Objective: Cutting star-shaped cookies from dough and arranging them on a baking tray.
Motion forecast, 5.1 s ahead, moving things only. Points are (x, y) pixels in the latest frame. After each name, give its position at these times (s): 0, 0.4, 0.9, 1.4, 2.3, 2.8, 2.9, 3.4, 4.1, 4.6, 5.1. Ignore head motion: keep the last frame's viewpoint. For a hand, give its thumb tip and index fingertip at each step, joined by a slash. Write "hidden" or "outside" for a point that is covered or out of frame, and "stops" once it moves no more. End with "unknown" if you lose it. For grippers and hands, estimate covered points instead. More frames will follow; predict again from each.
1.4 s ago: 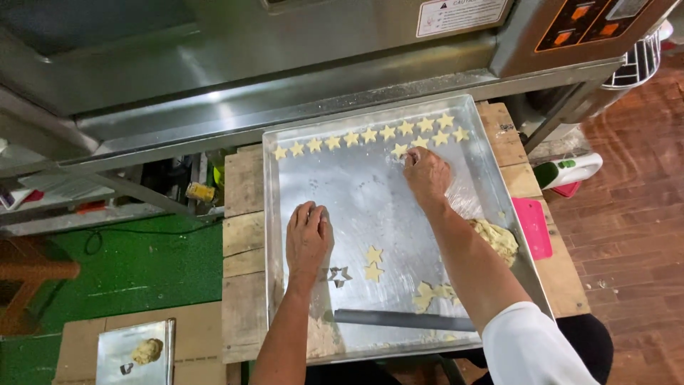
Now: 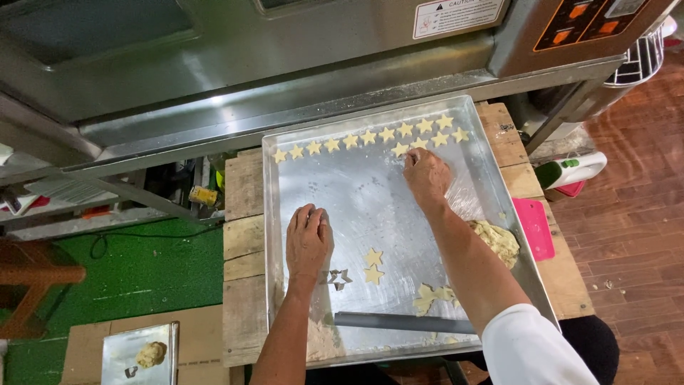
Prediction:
right hand: (408, 161)/(408, 160) (408, 160)/(410, 161) (408, 160)/(411, 158) (410, 160)/(413, 158) (407, 163)/(408, 161) (406, 163)/(404, 166) (407, 163)/(405, 165) (409, 183)/(403, 179) (377, 254)/(369, 255) (388, 230)/(391, 233) (389, 254)/(388, 250)

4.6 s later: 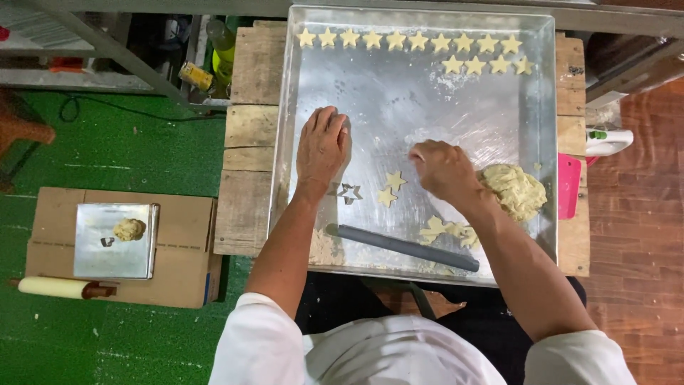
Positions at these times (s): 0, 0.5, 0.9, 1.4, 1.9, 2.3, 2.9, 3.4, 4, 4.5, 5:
star-shaped dough cookie: (394, 181) (396, 177) (426, 113) (427, 67) (430, 65) (430, 65) (430, 65) (454, 63) hidden hidden hidden
right hand: (414, 158)/(416, 162) (407, 183)/(408, 179) (434, 125)/(437, 122) (434, 82)/(435, 82) (435, 80)/(434, 79) (436, 80)/(436, 79) (435, 84)/(438, 80) (419, 141)/(411, 136) (395, 194)/(392, 190) (412, 185)/(404, 181) (391, 198)/(388, 194)

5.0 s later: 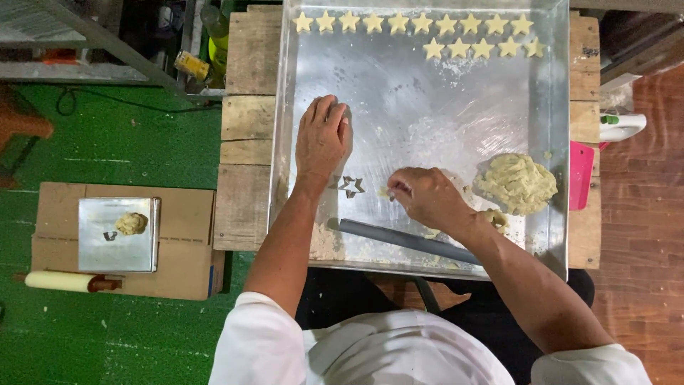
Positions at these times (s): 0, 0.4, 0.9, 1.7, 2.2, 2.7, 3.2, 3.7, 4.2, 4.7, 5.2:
star-shaped dough cookie: (385, 191) (393, 165) (394, 144) (406, 61) (404, 53) stops
right hand: (393, 193)/(391, 189) (417, 173)/(411, 165) (407, 148)/(406, 145) (414, 76)/(415, 74) (412, 69)/(414, 68) (413, 68)/(414, 67) (411, 68)/(413, 66) (411, 67)/(413, 65) (410, 66)/(414, 66) (409, 63)/(411, 65) (403, 67)/(411, 63)

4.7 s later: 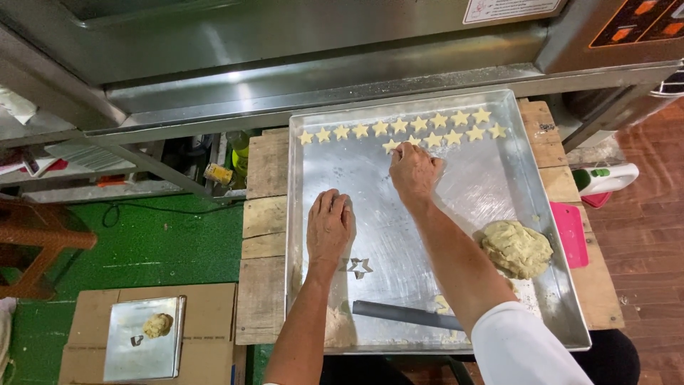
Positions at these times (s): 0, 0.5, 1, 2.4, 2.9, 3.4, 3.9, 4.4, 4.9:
left hand: (347, 208)/(345, 198) (347, 209)/(345, 198) (348, 209)/(346, 199) (349, 208)/(349, 198) (378, 166)/(378, 157) (384, 153)/(385, 151) (393, 156)/(388, 148) stops
right hand: (396, 154)/(398, 155) (391, 158)/(397, 153) (395, 168)/(400, 164) (410, 214)/(408, 201) (422, 192)/(417, 191) stops

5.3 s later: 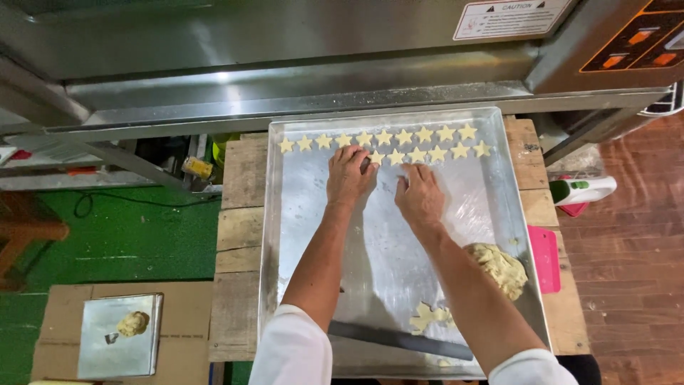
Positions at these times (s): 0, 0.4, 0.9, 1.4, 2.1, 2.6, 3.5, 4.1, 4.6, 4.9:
dough scraps: (431, 317) (431, 317) (431, 317) (431, 317) (431, 317) (431, 317) (424, 293) (429, 295) (391, 274) (385, 285)
left hand: (376, 165)/(367, 155) (376, 167)/(367, 156) (375, 167)/(367, 156) (375, 165)/(367, 156) (375, 170)/(364, 153) (360, 199)/(361, 189) (338, 286)/(337, 275) (421, 274)/(425, 264) (403, 276)/(398, 276) (391, 310)/(398, 293)
right hand: (402, 179)/(403, 170) (393, 172)/(398, 154) (396, 170)/(399, 155) (395, 168)/(399, 154) (407, 179)/(411, 169) (408, 220)/(411, 212) (434, 301)/(434, 294) (452, 304)/(452, 290) (423, 297)/(422, 293) (493, 298)/(482, 288)

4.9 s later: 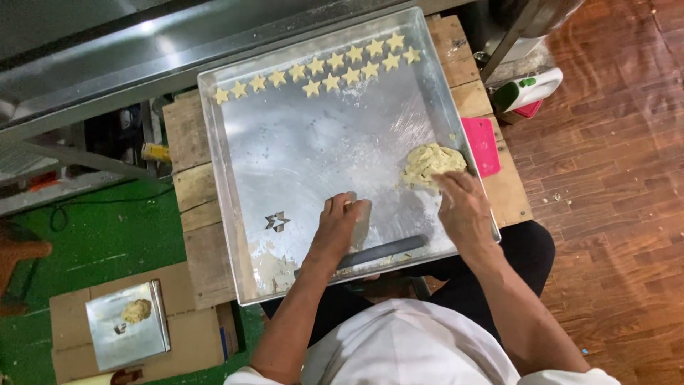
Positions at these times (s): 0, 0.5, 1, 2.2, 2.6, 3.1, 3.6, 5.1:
dough scraps: (348, 204) (351, 205) (358, 209) hidden hidden hidden (392, 164) (351, 175)
left hand: (359, 226)/(361, 208) (367, 236)/(366, 209) (360, 213)/(369, 207) (423, 179)/(431, 175) (420, 180)/(431, 172) (416, 177)/(432, 173) (398, 165)/(403, 158) (340, 163)/(350, 177)
right hand: (445, 189)/(434, 182) (434, 183)/(431, 171) (442, 170)/(430, 162) (445, 189)/(437, 187) (448, 199)/(440, 201) (460, 198)/(470, 191) (425, 186)/(416, 170) (357, 150)/(340, 178)

